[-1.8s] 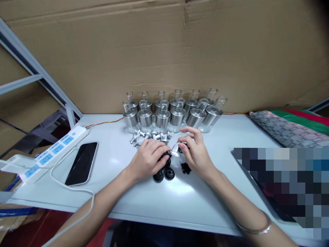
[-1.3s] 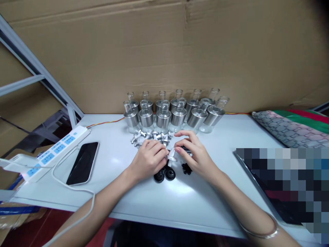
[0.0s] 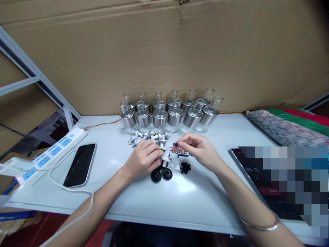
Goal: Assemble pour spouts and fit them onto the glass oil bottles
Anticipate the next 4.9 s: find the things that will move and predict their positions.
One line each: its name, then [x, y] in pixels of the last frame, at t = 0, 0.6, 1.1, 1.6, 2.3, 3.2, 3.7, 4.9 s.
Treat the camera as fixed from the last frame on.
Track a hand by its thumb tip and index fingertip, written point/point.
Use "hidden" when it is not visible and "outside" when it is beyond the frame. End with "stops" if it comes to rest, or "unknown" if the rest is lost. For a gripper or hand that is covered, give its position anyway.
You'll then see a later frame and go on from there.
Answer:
silver pour spout: [167, 157] [167, 157] [166, 157] [166, 155] [165, 154] [168, 156] [169, 156] [178, 145]
small black spout tip: [176, 145] [180, 141] [177, 145] [173, 146] [172, 146] [175, 147] [175, 148] [184, 136]
right hand: [176, 143]/[178, 146] [181, 141]/[173, 139] [175, 144]/[179, 146] [172, 148]/[177, 147] [175, 143]/[172, 145] [176, 147]/[167, 148] [174, 147]/[167, 149] [183, 133]/[177, 141]

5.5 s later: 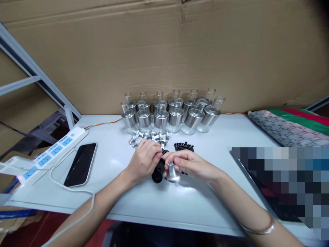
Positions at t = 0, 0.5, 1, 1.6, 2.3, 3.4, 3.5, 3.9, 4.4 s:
silver pour spout: [173, 175] [177, 158] [181, 157] [183, 152] [174, 146] [169, 153] [169, 153] [168, 152] [166, 144]
round black stopper: hidden [166, 147] [166, 148] [167, 149] [168, 151] [164, 158] [164, 158] [163, 159] [164, 148]
left hand: [159, 153]/[161, 157] [160, 153]/[168, 151] [160, 149]/[161, 148] [161, 153]/[165, 151] [161, 155]/[162, 153] [158, 158]/[169, 150] [158, 159]/[168, 150] [157, 157]/[167, 150] [163, 152]/[167, 142]
right hand: [173, 160]/[166, 167] [179, 145]/[170, 149] [181, 142]/[174, 149] [183, 139]/[175, 147] [185, 137]/[175, 140] [178, 144]/[171, 146] [177, 145]/[170, 146] [176, 147]/[170, 147] [171, 146]/[170, 142]

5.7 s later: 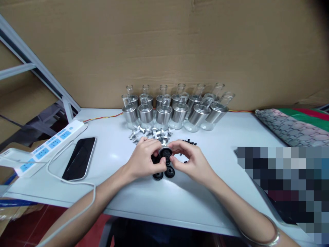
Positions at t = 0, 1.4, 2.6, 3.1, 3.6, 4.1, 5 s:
silver pour spout: [164, 146] [162, 142] [165, 157] [166, 158] [165, 154] stops
round black stopper: [166, 153] [161, 149] [162, 163] [162, 163] [161, 161] stops
black spout cap with strap: hidden hidden [177, 143] [172, 144] [172, 145] stops
left hand: [162, 159]/[156, 157] [161, 151]/[163, 143] [159, 160]/[167, 157] [160, 159]/[167, 158] [161, 157]/[174, 137] [163, 156]/[171, 143] [161, 157]/[173, 137]
right hand: [171, 158]/[167, 151] [175, 145]/[168, 144] [178, 144]/[182, 146] [174, 147]/[180, 150] [172, 150]/[176, 150] [167, 156]/[171, 157] [175, 150]/[175, 148]

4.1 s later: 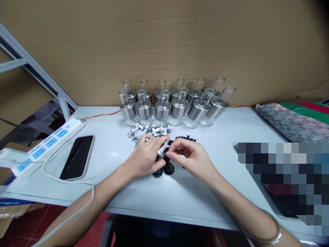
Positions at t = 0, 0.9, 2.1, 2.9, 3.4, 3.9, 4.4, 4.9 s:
left hand: [162, 154]/[170, 140] [160, 154]/[172, 134] [160, 159]/[171, 142] [162, 153]/[168, 138] [160, 154]/[170, 132] [162, 155]/[170, 136] [161, 155]/[171, 138] [161, 156]/[170, 139]
right hand: [166, 154]/[170, 154] [174, 147]/[174, 145] [170, 153]/[162, 149] [168, 147]/[169, 152] [173, 141]/[173, 143] [171, 144]/[173, 148] [172, 147]/[170, 146] [170, 147]/[171, 147]

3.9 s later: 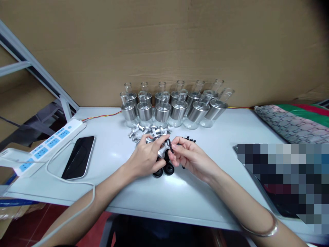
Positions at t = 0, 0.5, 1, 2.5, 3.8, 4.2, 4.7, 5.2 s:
silver pour spout: [163, 151] [163, 152] [162, 153] [166, 159] [210, 119] [228, 92] [287, 75] [215, 103]
glass oil bottle with steel sleeve: [216, 110] [216, 110] [216, 110] [216, 110] [216, 110] [213, 110] [236, 105] [179, 154]
left hand: [162, 155]/[170, 136] [161, 155]/[171, 138] [161, 157]/[170, 140] [166, 162]/[177, 141] [166, 160]/[175, 142] [171, 165]/[181, 153] [170, 158]/[174, 142] [184, 189]/[179, 171]
right hand: [171, 145]/[173, 149] [172, 147]/[170, 147] [170, 147]/[171, 147] [167, 160]/[167, 155] [216, 111]/[212, 115] [222, 91]/[222, 92] [251, 81]/[254, 84] [177, 109]/[186, 120]

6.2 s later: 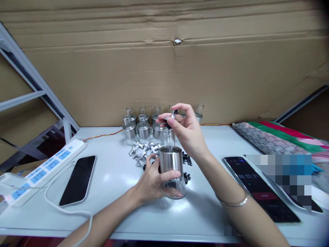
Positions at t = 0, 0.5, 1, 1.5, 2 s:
silver pour spout: [171, 119] [165, 119] [160, 121] [164, 124] [165, 126]
round black stopper: [168, 124] [163, 125] [159, 126] [163, 128] [165, 132]
black spout cap with strap: [176, 112] [169, 110] [163, 112] [164, 115] [165, 118]
glass oil bottle with steel sleeve: [172, 165] [167, 164] [163, 167] [166, 169] [167, 168]
left hand: [182, 195]/[180, 174] [178, 191]/[176, 171] [175, 197]/[173, 175] [177, 200]/[175, 178] [177, 197]/[174, 174]
right hand: [167, 118]/[172, 111] [173, 122]/[167, 108] [151, 146]/[159, 121] [156, 145]/[166, 125] [160, 138]/[168, 128]

